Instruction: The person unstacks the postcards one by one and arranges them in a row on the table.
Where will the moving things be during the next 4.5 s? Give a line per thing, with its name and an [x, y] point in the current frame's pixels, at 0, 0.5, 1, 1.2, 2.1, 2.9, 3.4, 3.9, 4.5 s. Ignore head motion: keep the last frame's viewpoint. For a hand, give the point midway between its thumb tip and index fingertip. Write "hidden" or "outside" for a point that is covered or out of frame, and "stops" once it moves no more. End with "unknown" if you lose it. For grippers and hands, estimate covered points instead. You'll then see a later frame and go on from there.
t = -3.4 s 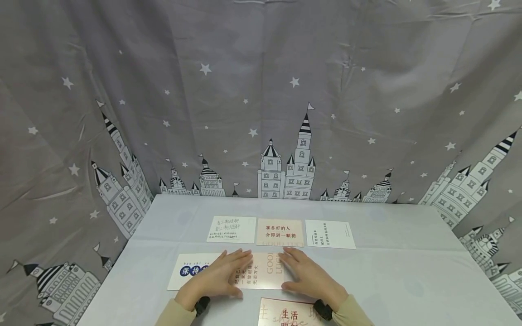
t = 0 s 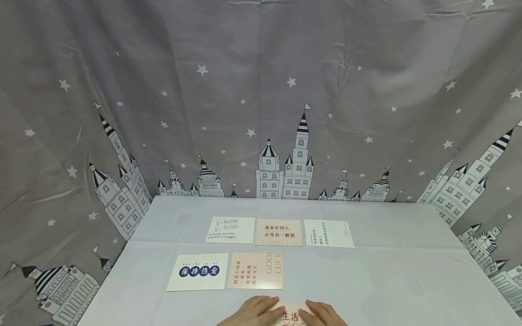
pink 生活明朗 postcard: [290, 322] [296, 318] [303, 306] [307, 302] [314, 287] [315, 277] [316, 272] stops
left hand: [274, 325] [277, 319] [284, 310] [285, 305] [289, 289] [291, 277] [292, 272] unknown
right hand: outside [294, 324] [304, 313] [307, 308] [317, 292] [318, 280] [318, 274] stops

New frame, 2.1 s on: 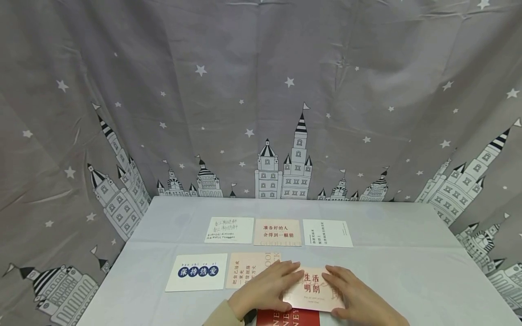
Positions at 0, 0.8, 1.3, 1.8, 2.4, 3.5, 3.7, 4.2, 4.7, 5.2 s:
pink 生活明朗 postcard: [312, 287] [313, 276] [314, 271] stops
left hand: [287, 288] [290, 277] [290, 271] unknown
right hand: [316, 292] [317, 279] [317, 274] [316, 271] [315, 272] [313, 273] [312, 277] [307, 288] [293, 308] [284, 325]

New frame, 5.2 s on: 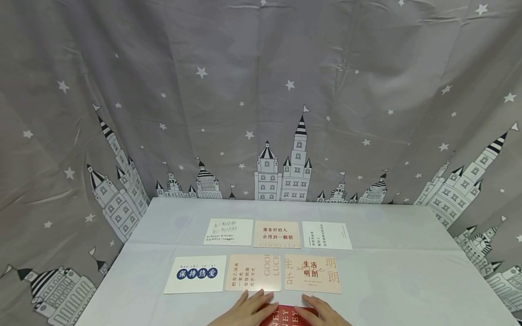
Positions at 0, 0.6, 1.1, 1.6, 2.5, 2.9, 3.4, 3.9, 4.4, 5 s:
red MONEY postcard: [286, 323] [287, 325] [287, 325] [289, 324] [313, 311] [324, 306] [333, 298] [344, 290] [354, 283] [363, 279]
left hand: [268, 320] [269, 324] outside [270, 325] [294, 312] [303, 307] [307, 298] [317, 290] [327, 283] [337, 278]
right hand: outside outside outside outside [308, 316] [319, 310] [332, 302] [345, 294] [353, 287] [362, 282]

